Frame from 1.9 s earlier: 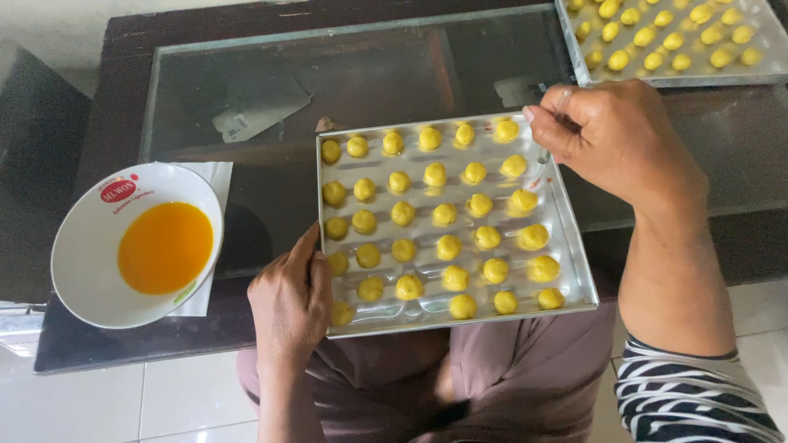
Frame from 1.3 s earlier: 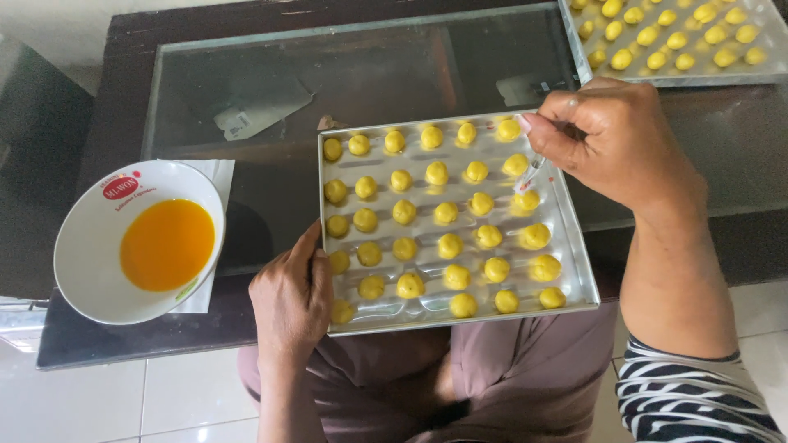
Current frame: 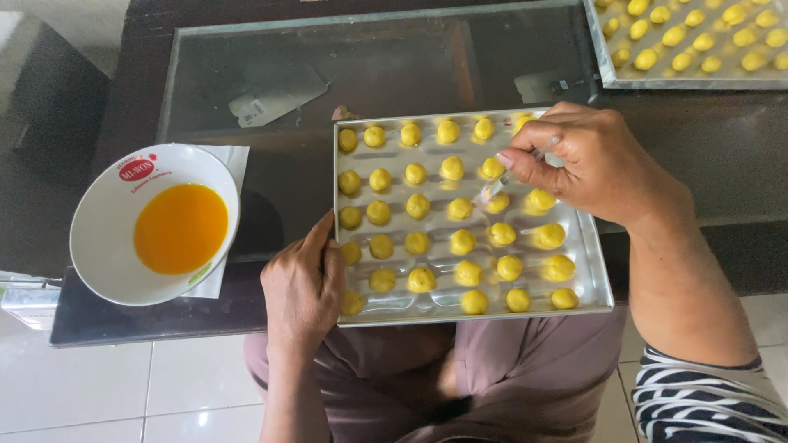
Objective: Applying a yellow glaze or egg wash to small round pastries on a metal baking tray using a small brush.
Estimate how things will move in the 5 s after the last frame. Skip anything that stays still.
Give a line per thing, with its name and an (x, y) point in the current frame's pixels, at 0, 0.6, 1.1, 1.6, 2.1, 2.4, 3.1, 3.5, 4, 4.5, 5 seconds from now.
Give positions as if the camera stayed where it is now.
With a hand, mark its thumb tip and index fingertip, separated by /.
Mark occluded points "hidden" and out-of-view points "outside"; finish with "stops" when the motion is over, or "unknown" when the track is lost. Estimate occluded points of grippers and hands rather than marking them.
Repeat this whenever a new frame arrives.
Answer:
small glazing brush: (515, 171) (492, 193) (497, 181) (468, 180) (471, 177) (461, 200) (437, 201) (425, 208) (410, 215) (398, 240) (404, 245)
right hand: (504, 158)/(515, 159) (487, 188)/(489, 185) (489, 179)/(495, 169) (466, 182)/(464, 175) (469, 169)/(473, 179) (462, 202)/(462, 199) (445, 205)/(433, 198) (439, 215)/(424, 213) (418, 226)/(403, 218) (414, 257)/(387, 240) (421, 261)/(395, 246)

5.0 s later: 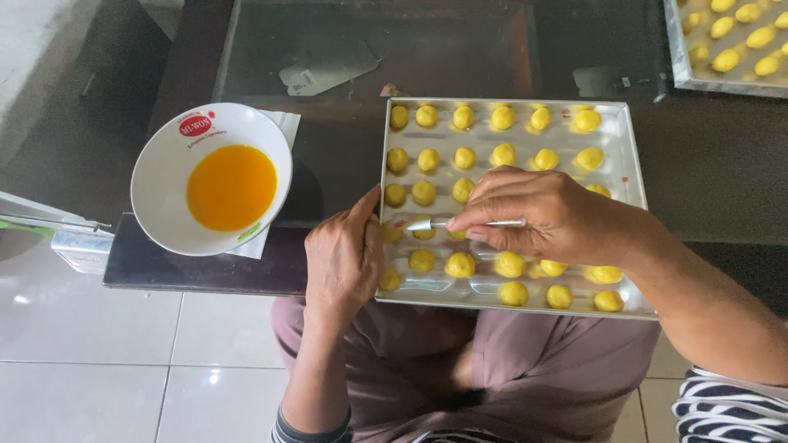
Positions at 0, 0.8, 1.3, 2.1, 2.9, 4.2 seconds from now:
small glazing brush: (458, 224) (489, 218) (512, 200) (521, 208) (565, 201) (594, 208)
right hand: (474, 242)/(449, 225) (503, 226)/(485, 220) (518, 190)/(509, 200) (534, 200)/(518, 207) (568, 190)/(565, 198) (569, 187)/(591, 190)

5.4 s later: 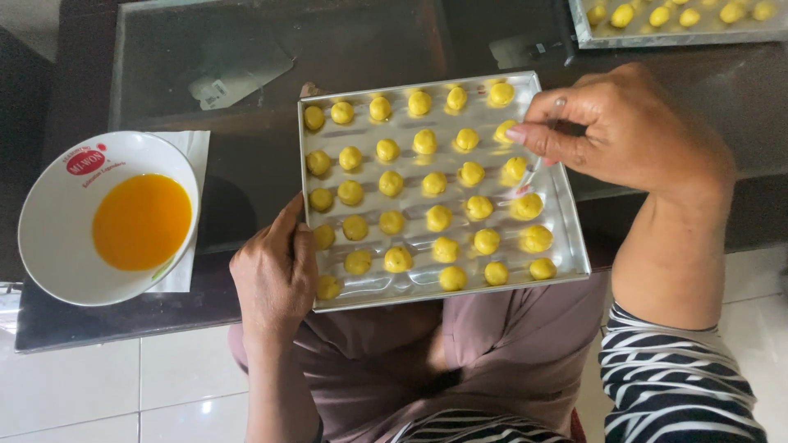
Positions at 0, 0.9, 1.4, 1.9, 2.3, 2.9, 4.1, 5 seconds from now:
small glazing brush: (539, 155) (552, 196) (541, 197) (524, 198) (499, 190) (476, 198) (422, 237) (400, 228)
right hand: (516, 135)/(529, 142) (527, 187)/(544, 188) (508, 184)/(541, 193) (499, 188)/(516, 183) (470, 177)/(496, 178) (464, 201)/(468, 190) (424, 257)/(419, 242) (403, 242)/(391, 228)

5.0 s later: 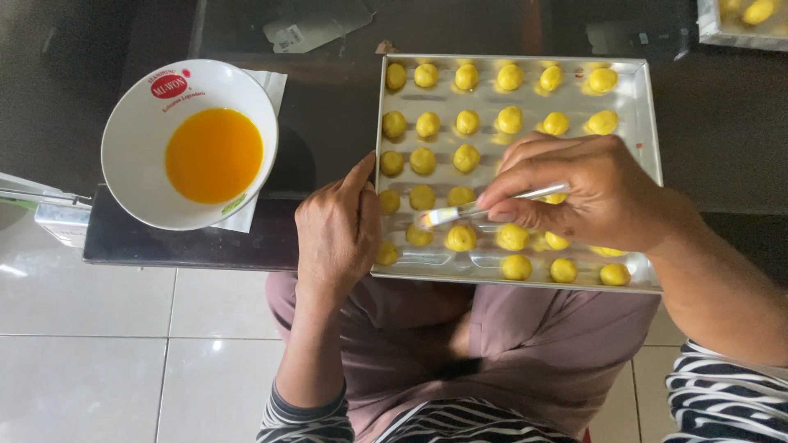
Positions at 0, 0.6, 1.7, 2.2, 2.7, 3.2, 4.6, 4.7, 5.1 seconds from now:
small glazing brush: (490, 204) (488, 211) (456, 240) (560, 226) (580, 237) (594, 235) (643, 217) (642, 214) (652, 222)
left hand: (364, 192)/(374, 157) (363, 193)/(374, 158) (366, 184)/(376, 155) (381, 195)/(376, 156) (375, 194)/(380, 156) stops
right hand: (491, 219)/(481, 203) (492, 213)/(481, 211) (473, 259)/(439, 239) (558, 217)/(550, 219) (568, 238)/(571, 232) (579, 234)/(583, 230) (602, 194)/(645, 213) (602, 193)/(638, 209) (615, 202)/(664, 212)

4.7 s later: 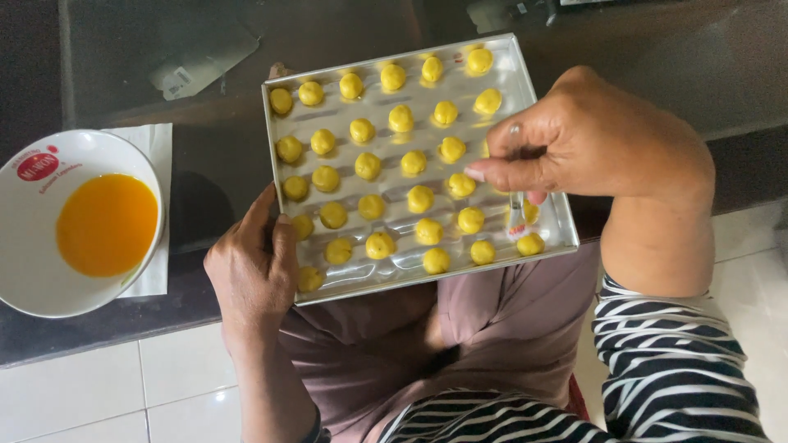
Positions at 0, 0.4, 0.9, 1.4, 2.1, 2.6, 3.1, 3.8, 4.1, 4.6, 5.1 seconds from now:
small glazing brush: (517, 190) (536, 192) (546, 171) (525, 180) (545, 125) (520, 131) (544, 87) (521, 71) (539, 52) (536, 37) (526, 23)
right hand: (477, 178)/(515, 185) (499, 181)/(546, 180) (527, 151)/(558, 158) (492, 175)/(520, 179) (514, 90)/(560, 121) (503, 102)/(520, 114) (534, 37)/(551, 80) (516, 37)/(526, 65) (532, 14)/(539, 35) outside/(537, 26) outside/(524, 7)

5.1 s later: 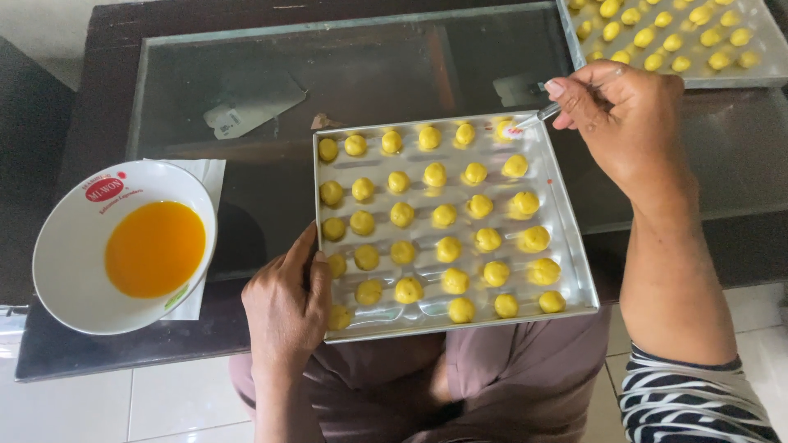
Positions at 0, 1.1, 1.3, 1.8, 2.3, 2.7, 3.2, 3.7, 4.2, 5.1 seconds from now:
small glazing brush: (558, 107) (514, 112) (523, 116) (508, 128) (493, 122) (485, 126) (492, 128) (436, 145) (442, 150) (414, 153)
square metal baking tray of round pastries: (447, 225) (447, 223) (447, 223) (446, 226) (452, 233) (458, 236) (456, 237) (456, 240) (456, 240) (449, 242)
left hand: (316, 259)/(315, 226) (322, 270)/(317, 225) (320, 272)/(316, 232) (319, 271)/(317, 231) (326, 277)/(321, 250) (322, 272)/(317, 281) (326, 261)/(321, 228) (326, 266)/(322, 224) (323, 266)/(324, 226) (320, 263)/(319, 227)
right hand: (553, 83)/(556, 94) (519, 111)/(530, 108) (531, 103)/(539, 105) (520, 126)/(519, 122) (506, 109)/(505, 112) (493, 118)/(489, 119) (503, 112)/(495, 121) (447, 147)/(436, 145) (451, 148)/(441, 152) (428, 146)/(422, 147)

